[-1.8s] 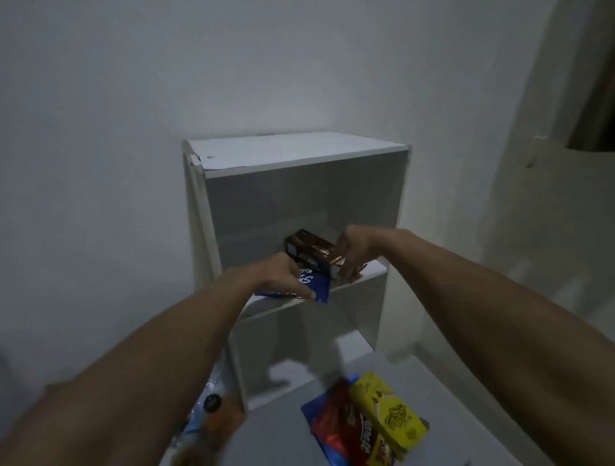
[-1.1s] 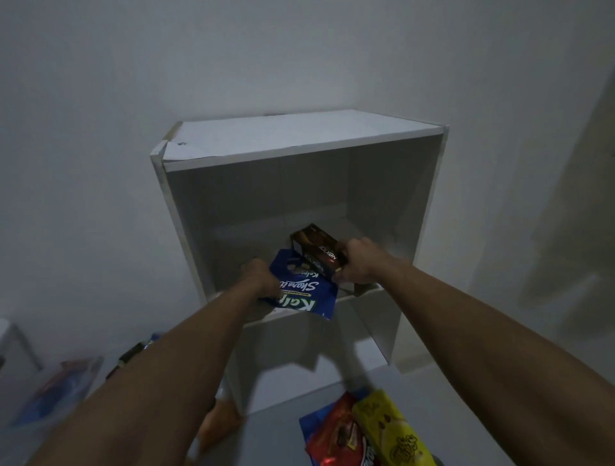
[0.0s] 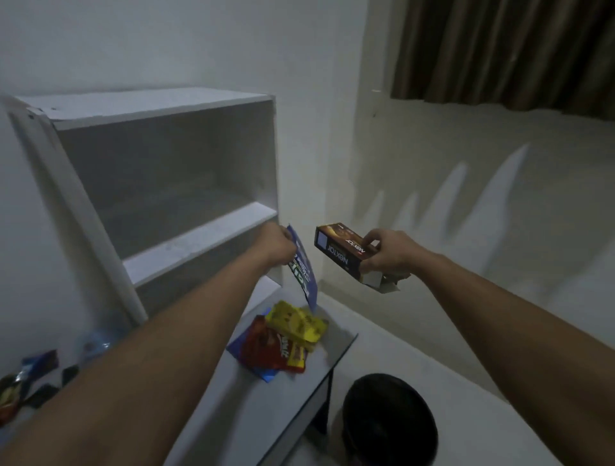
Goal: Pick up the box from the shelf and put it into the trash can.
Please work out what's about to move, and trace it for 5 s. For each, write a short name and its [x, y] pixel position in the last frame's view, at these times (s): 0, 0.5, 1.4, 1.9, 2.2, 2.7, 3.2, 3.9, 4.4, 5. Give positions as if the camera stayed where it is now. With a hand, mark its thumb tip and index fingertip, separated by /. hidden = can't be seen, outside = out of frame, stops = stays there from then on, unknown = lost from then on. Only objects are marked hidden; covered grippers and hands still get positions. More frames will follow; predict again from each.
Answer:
brown snack box: [352, 254] [414, 336] [412, 426] [385, 444] stops
blue Kalpa snack pouch: [302, 268] [368, 347] [374, 420] [368, 435] [365, 445] stops
yellow snack box: [297, 324] [297, 324] [297, 324] [297, 324] [297, 324] [297, 324] [292, 324] [310, 317] [405, 325] [423, 390]
red and blue snack pouches: [269, 348] [269, 348] [269, 348] [269, 348] [269, 348] [269, 348] [274, 352] [287, 335] [362, 327] [383, 390]
left hand: [287, 256]/[296, 251] [376, 325]/[376, 321] [397, 402]/[393, 398] [393, 380]/[384, 376] [389, 335]/[375, 325] [297, 334]/[284, 332] [262, 350]/[239, 358] [270, 327]/[273, 318] [351, 312]/[353, 305] [383, 363]/[381, 359]
right hand: [360, 267]/[361, 245] [426, 341]/[428, 325] [418, 414]/[424, 404] [410, 389]/[422, 383] [397, 346]/[401, 329] [320, 331]/[324, 313] [297, 345]/[304, 327] [312, 332]/[322, 319] [408, 337]/[419, 330] [424, 391]/[436, 388]

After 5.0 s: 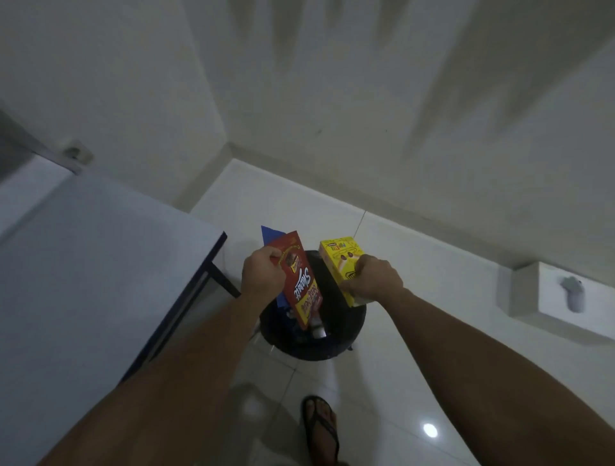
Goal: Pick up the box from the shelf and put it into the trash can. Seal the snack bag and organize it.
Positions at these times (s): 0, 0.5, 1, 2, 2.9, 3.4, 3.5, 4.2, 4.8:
yellow snack box: [345, 267] [328, 297] [319, 309] [319, 309] hidden hidden hidden hidden hidden
red and blue snack pouches: [296, 279] [294, 308] [294, 321] [294, 321] hidden hidden hidden hidden hidden
left hand: [277, 262]/[277, 255] [290, 295]/[287, 283] [299, 262]/[282, 253] outside unknown
right hand: [338, 284]/[356, 273] [326, 297]/[343, 293] [319, 246]/[336, 250] outside unknown

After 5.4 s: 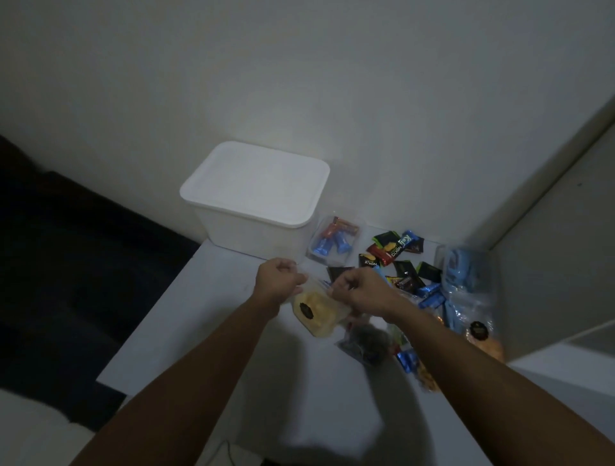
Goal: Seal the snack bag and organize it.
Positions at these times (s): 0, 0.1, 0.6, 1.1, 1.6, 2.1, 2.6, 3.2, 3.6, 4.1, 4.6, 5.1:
clear bag of yellow snacks: [316, 306] [315, 308] [317, 291] [324, 272] [330, 263] [328, 260] [330, 256] [331, 253] [331, 250] [331, 259] [333, 260] [332, 247]
left hand: [306, 279]/[297, 268] [304, 285]/[297, 270] [299, 271]/[295, 256] [305, 246]/[304, 230] [311, 239]/[315, 226] [319, 219]/[317, 211] [326, 215]/[323, 200] [335, 214]/[328, 195] [331, 213]/[328, 208] [334, 217]/[331, 212] [338, 214]/[337, 211] [338, 212]/[334, 205]
right hand: [331, 291]/[336, 296] [332, 293]/[333, 298] [338, 265]/[336, 267] [346, 238]/[343, 236] [353, 231]/[350, 231] [351, 225]/[353, 227] [346, 218]/[348, 220] [344, 213]/[347, 216] [344, 213]/[347, 216] [343, 216]/[342, 217] [345, 214]/[346, 216] [352, 215]/[350, 214]

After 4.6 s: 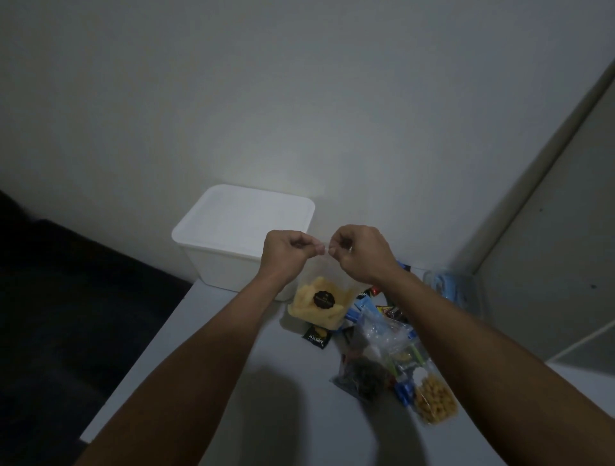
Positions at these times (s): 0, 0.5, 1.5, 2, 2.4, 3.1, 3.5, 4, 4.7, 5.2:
clear bag of yellow snacks: [322, 293] [321, 280] [320, 283] [326, 274] [328, 282] [324, 278] [328, 270] [327, 274] [333, 280] [329, 283]
left hand: [323, 249]/[321, 246] [322, 247]/[318, 240] [322, 245]/[320, 240] [324, 243]/[321, 239] [324, 245]/[321, 240] [307, 238]/[303, 237] [319, 224]/[310, 239] [326, 236]/[334, 243] [324, 236]/[326, 244] [332, 251]/[329, 259]
right hand: [329, 248]/[331, 250] [336, 249]/[334, 249] [349, 250]/[351, 247] [350, 244]/[350, 242] [346, 245]/[349, 244] [351, 247]/[352, 242] [348, 240]/[351, 235] [339, 236]/[341, 233] [345, 239]/[341, 241] [344, 257]/[345, 240]

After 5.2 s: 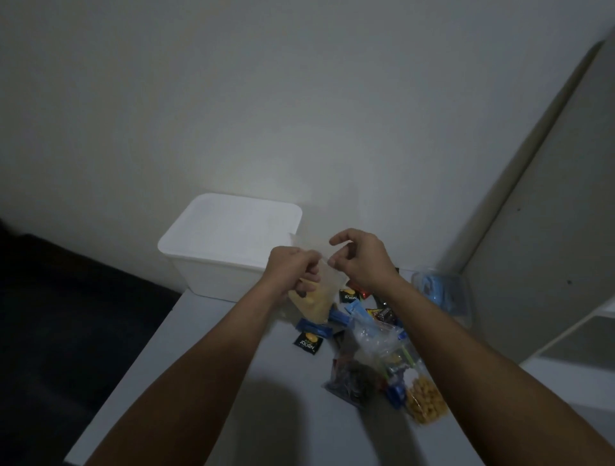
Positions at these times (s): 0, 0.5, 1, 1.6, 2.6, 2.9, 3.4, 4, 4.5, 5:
clear bag of yellow snacks: [316, 288] [312, 289] [295, 314] [256, 300] [261, 292] [264, 292] [278, 303] stops
clear bag of dark snacks: [357, 369] [357, 369] [357, 369] [357, 369] [357, 369] [357, 369] [357, 369] [351, 364] [340, 356] [346, 335]
left hand: [319, 256]/[316, 264] [315, 269]/[316, 271] [277, 292]/[272, 287] [251, 288]/[250, 290] [265, 295]/[255, 299] [268, 299]/[252, 304] [334, 327]/[327, 330] [349, 316]/[346, 329] [339, 322]/[345, 329] [331, 309]/[334, 315]
right hand: [331, 261]/[331, 245] [334, 263]/[334, 250] [333, 285]/[325, 286] [305, 287]/[299, 287] [300, 281]/[299, 276] [312, 283]/[307, 278] [372, 318]/[373, 322] [375, 324]/[370, 323] [364, 329]/[361, 331] [357, 309]/[357, 311]

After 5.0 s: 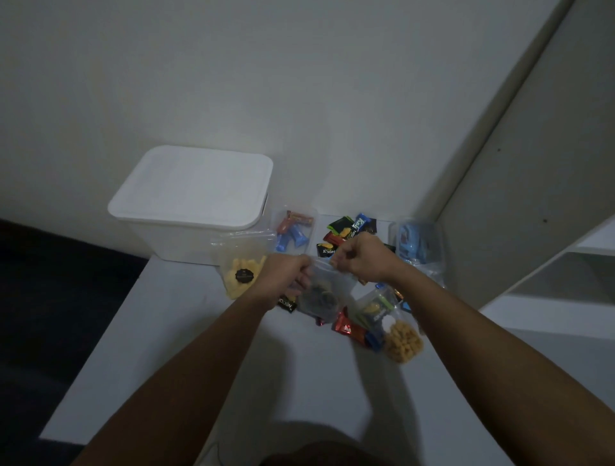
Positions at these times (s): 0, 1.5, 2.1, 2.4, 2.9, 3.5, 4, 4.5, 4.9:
clear bag of dark snacks: [324, 290] [320, 251] [315, 243] [318, 236] [324, 243] [319, 244] [326, 235] [319, 233] [312, 238]
left hand: [307, 265]/[311, 272] [317, 206]/[320, 206] [316, 199]/[315, 197] [311, 200]/[308, 195] [314, 204]/[312, 199] [309, 200]/[307, 192] [321, 206]/[321, 210] [317, 214]/[321, 213] [308, 213]/[313, 215]
right hand: [334, 263]/[335, 266] [328, 209]/[329, 206] [333, 203]/[334, 196] [341, 202]/[343, 197] [339, 201]/[339, 198] [344, 214]/[342, 206] [339, 213]/[337, 203] [340, 215]/[335, 218] [346, 229]/[335, 221]

